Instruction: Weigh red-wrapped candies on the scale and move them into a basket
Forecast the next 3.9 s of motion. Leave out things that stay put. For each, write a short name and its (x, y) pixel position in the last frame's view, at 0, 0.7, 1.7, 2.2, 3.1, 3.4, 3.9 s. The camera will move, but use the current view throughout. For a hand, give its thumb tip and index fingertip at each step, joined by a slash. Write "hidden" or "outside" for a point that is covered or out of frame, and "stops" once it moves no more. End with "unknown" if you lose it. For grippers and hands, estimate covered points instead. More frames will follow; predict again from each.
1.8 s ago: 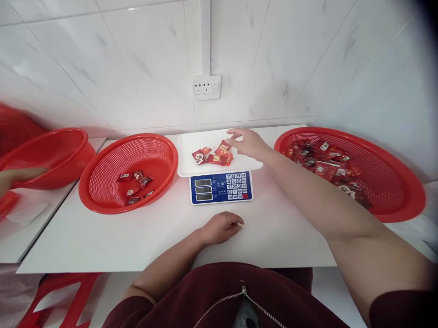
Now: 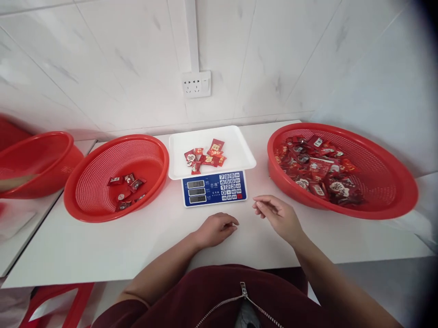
left hand: (235, 228)/(241, 227) (237, 228)/(243, 226) (196, 166)/(193, 162) (200, 167)/(196, 166) (204, 148)/(201, 144) (218, 166)/(220, 165) (249, 234)/(251, 236)
right hand: (258, 203)/(253, 201) (249, 222)/(245, 214) (246, 221)/(239, 219) (246, 221)/(239, 220) (247, 221)/(239, 220) (248, 221)/(240, 220) (315, 158)/(314, 164)

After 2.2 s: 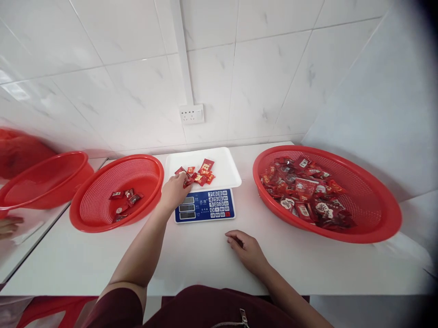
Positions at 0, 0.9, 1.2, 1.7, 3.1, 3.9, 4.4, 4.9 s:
left hand: (190, 185)/(187, 183) (194, 167)/(193, 164) (201, 184)/(204, 183) (233, 253)/(236, 256) (228, 261)/(235, 259) (229, 247)/(236, 250) (230, 247)/(237, 250) (231, 245)/(239, 246)
right hand: (231, 239)/(224, 237) (231, 239)/(223, 238) (232, 239)/(224, 238) (294, 179)/(294, 184) (219, 182)/(217, 177) (240, 239)/(231, 228) (238, 238)/(229, 236) (240, 237)/(229, 235)

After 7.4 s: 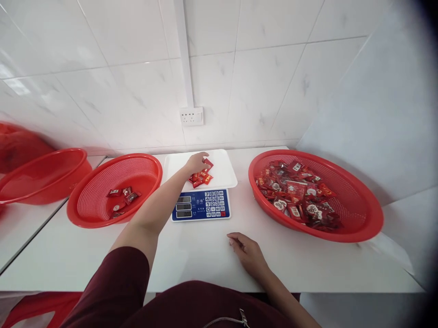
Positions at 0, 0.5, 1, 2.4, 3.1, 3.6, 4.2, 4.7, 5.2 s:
large red perforated basket: (115, 190) (115, 190) (115, 190) (115, 190) (115, 190) (115, 190) (115, 190) (109, 197) (33, 267)
large red candy with gold characters: (207, 164) (202, 165) (198, 169) (198, 164) stops
left hand: (209, 166)/(208, 156) (204, 166)/(203, 166) (202, 172)/(201, 171) (186, 169)/(187, 166) (186, 181)/(193, 175) (171, 168)/(170, 165) (178, 176)/(181, 172) (160, 186)/(167, 180) (118, 211)/(131, 201)

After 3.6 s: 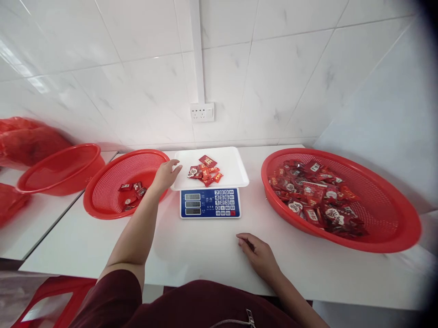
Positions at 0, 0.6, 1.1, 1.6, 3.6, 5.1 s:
large red perforated basket: (127, 184) (127, 184) (122, 191) (55, 251) (63, 171) (63, 171)
smaller red perforated basket: (60, 170) (60, 170) (60, 170) (60, 170) (92, 160) (136, 173)
left hand: (181, 165)/(180, 162) (188, 173)/(190, 169) (170, 182)/(177, 176) (130, 205)/(141, 196) (120, 167)/(117, 163) (190, 179)/(197, 173)

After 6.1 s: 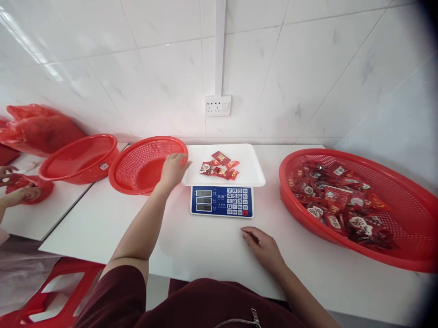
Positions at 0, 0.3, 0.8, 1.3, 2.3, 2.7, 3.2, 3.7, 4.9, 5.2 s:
dark red candy with round white logo: (205, 168) (206, 167) (207, 166) (173, 168) stops
small dark red candy: (211, 171) (211, 171) (211, 171) (211, 171) (169, 165) hidden hidden hidden hidden hidden
small red and gold candy: (222, 171) (222, 171) (222, 171) (222, 171) (222, 171) (224, 172) (224, 171) (181, 159) (170, 173) (170, 173)
left hand: (191, 161)/(188, 156) (213, 167)/(210, 161) (208, 165)/(213, 157) (204, 170)/(204, 165) (172, 163)/(174, 158) (226, 176)/(226, 175) (221, 177)/(227, 169) (181, 163)/(181, 159) (212, 162)/(214, 158) (231, 159)/(230, 162)

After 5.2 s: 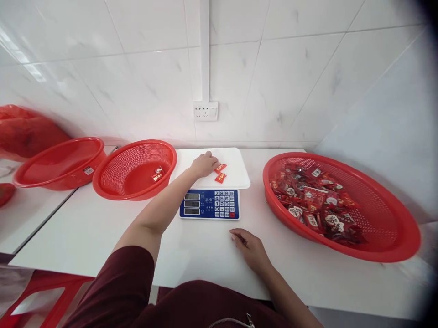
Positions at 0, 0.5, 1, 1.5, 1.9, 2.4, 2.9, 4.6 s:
large red candy with gold characters: (213, 161) (184, 170) (150, 181) stops
orange-red candy with yellow print: (221, 168) (221, 168) (223, 167) (220, 168) (188, 155) hidden hidden hidden
left hand: (219, 163)/(218, 165) (166, 165)/(168, 167) (223, 166)/(220, 166) (220, 169)/(216, 168) (189, 156)/(185, 154) (225, 177)/(221, 172) (224, 180)/(225, 176) (232, 252)/(237, 255)
right hand: (236, 236)/(228, 233) (235, 236)/(226, 233) (236, 236)/(229, 233) (235, 236)/(228, 234) (236, 236)/(228, 235) (236, 236)/(228, 233) (236, 236)/(227, 234) (338, 182)/(333, 185)

